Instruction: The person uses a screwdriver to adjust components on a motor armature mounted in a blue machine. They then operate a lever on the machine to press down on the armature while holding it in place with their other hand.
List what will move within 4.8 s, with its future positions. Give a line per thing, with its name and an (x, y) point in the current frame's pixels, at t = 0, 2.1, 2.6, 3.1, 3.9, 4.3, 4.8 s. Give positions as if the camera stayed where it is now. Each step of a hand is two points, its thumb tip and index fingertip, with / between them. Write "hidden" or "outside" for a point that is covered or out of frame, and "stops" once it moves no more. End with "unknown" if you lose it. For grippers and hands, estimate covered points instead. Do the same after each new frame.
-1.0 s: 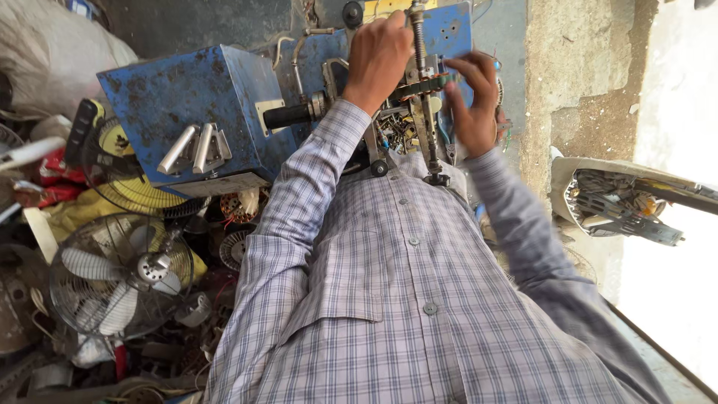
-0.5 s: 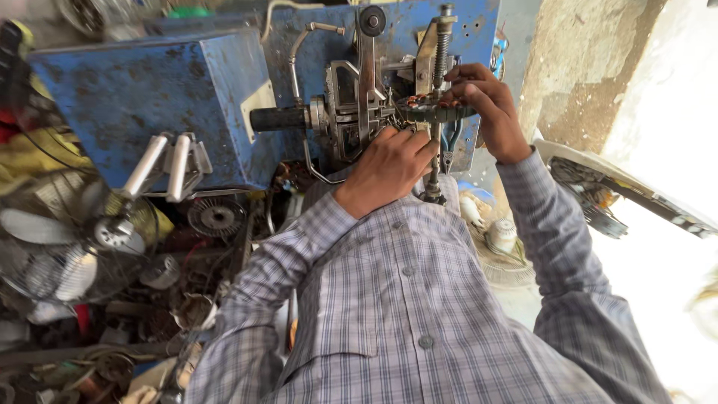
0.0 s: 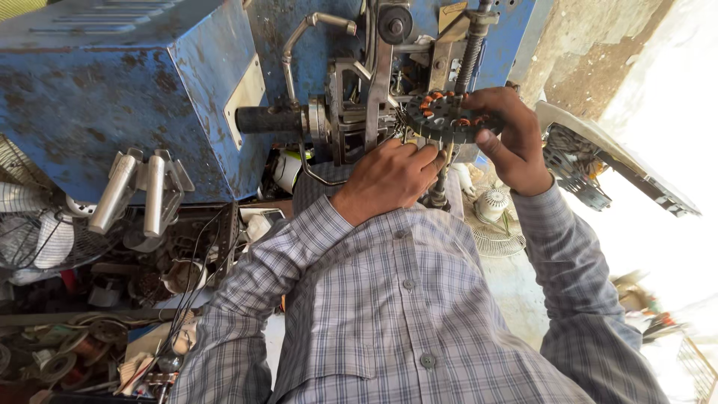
round motor armature with copper windings: (451, 116) (449, 91) (434, 113) (451, 108) (446, 93) stops
right hand: (477, 130)/(465, 112) (491, 65)/(484, 53) (460, 110)/(439, 92) (488, 39)/(467, 67) (444, 65)/(453, 21) (434, 80)/(447, 28) (430, 73)/(435, 51)

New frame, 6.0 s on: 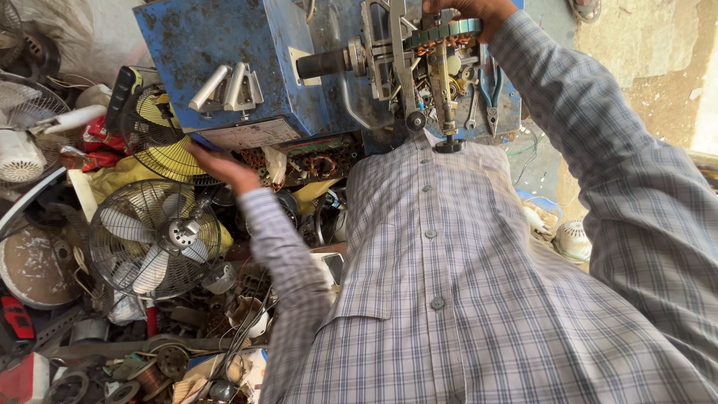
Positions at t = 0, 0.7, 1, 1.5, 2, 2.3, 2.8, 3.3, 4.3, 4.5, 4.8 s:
round motor armature with copper windings: (444, 35) (438, 36) (441, 39) (438, 27) (439, 35) (441, 56) (442, 46) stops
left hand: (186, 151)/(184, 150) (176, 109)/(182, 104) (182, 112)/(187, 103) (179, 116)/(189, 110) (180, 115)/(191, 105) (186, 118)/(189, 110) (174, 114)/(183, 104) (174, 111)/(184, 102) (176, 112)/(190, 106) (178, 113)/(191, 106) (176, 108)/(184, 100)
right hand: (428, 13)/(432, 11) (426, 14)/outside (427, 16)/outside (425, 3)/outside (425, 8)/outside (429, 20)/outside stops

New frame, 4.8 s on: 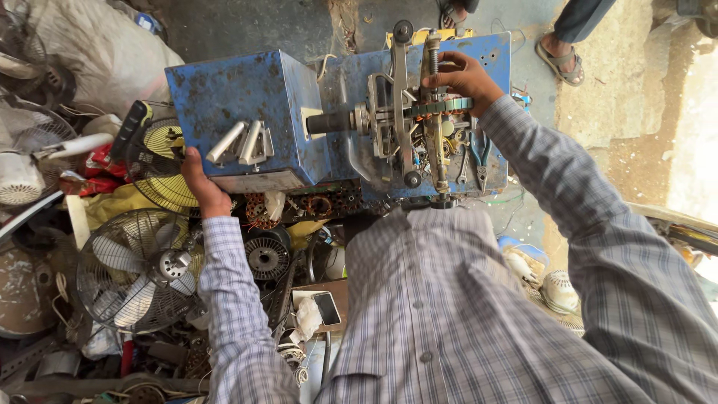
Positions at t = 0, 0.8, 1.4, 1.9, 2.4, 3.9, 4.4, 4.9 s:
left hand: (191, 150)/(198, 141) (204, 142)/(208, 136) (197, 145)/(208, 143) (203, 152)/(214, 148) (202, 148)/(210, 146) (198, 151)/(208, 149) stops

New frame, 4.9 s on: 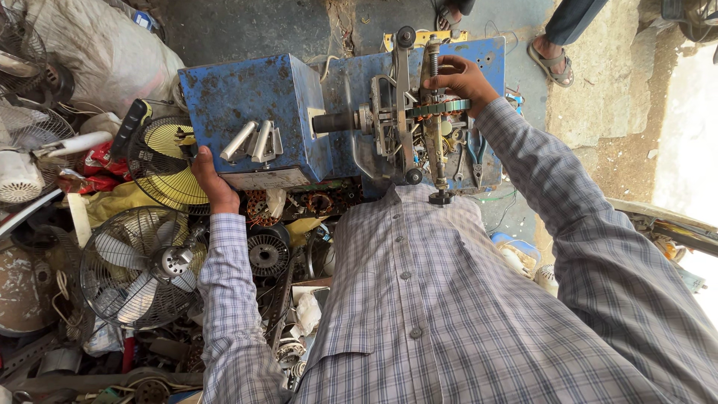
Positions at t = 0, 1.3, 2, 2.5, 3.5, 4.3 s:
round motor armature with copper windings: (438, 109) (437, 108) (435, 107) (437, 109) (421, 114) (436, 109)
right hand: (428, 87)/(432, 64) (427, 86)/(431, 64) (427, 84)/(432, 62) (427, 86)/(431, 63) (416, 92)/(419, 72) (426, 88)/(430, 66)

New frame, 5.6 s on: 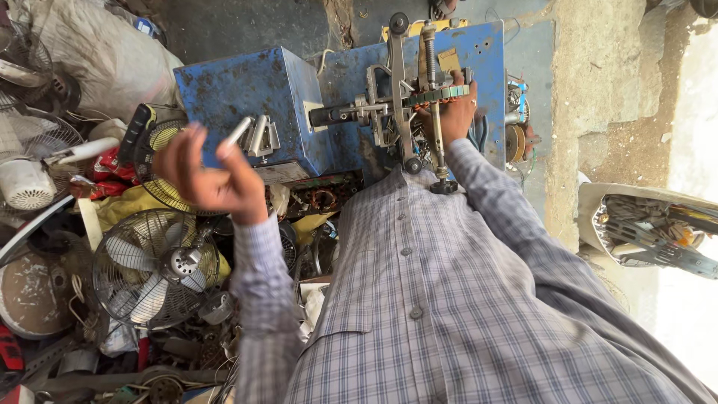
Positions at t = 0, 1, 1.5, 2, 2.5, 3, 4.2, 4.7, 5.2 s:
round motor armature with copper windings: (436, 95) (453, 90) stops
left hand: (224, 145)/(211, 132) (412, 84)/(404, 89) (414, 90)/(415, 91) (413, 91)/(412, 94) (411, 88)/(407, 99) (430, 96)/(431, 92) (428, 111)/(428, 105) (431, 97)/(439, 88) (432, 99)/(441, 87)
right hand: (416, 110)/(454, 73) (478, 89)/(475, 76) (484, 87)/(474, 76) (488, 87)/(476, 76) (490, 86)/(480, 77) (485, 85)/(479, 76) (452, 110)/(454, 104) (455, 107)/(454, 98) (457, 112)/(457, 104)

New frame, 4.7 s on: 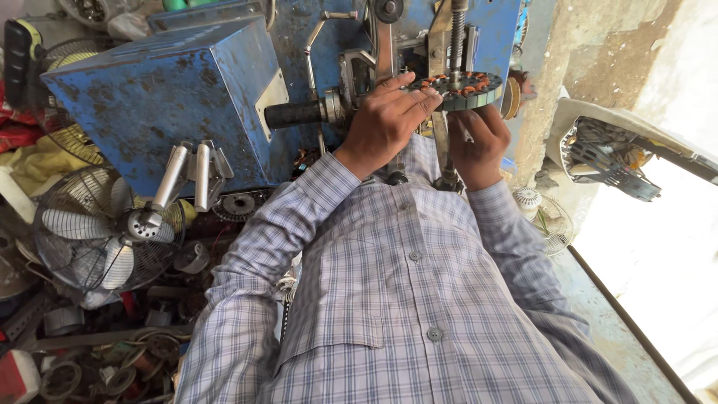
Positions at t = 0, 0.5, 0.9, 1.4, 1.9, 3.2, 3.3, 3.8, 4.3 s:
round motor armature with copper windings: (457, 91) (461, 100) (463, 107) (468, 109) (470, 109) (459, 100) (458, 101) (454, 109) (454, 116)
left hand: (425, 107)/(438, 95) (427, 114)/(440, 101) (400, 87)/(420, 73) (410, 98)/(407, 104) (409, 92)/(420, 103) (451, 86)/(440, 80) (444, 75)/(433, 76) (436, 65)/(430, 71) (441, 151)/(435, 150)
right hand: (454, 117)/(455, 110) (456, 123)/(459, 119) (440, 135)/(447, 133) (441, 140)/(451, 140) (439, 143)/(450, 139) (442, 131)/(455, 120) (444, 134)/(454, 123) (469, 105)/(458, 95) (475, 114)/(453, 97)

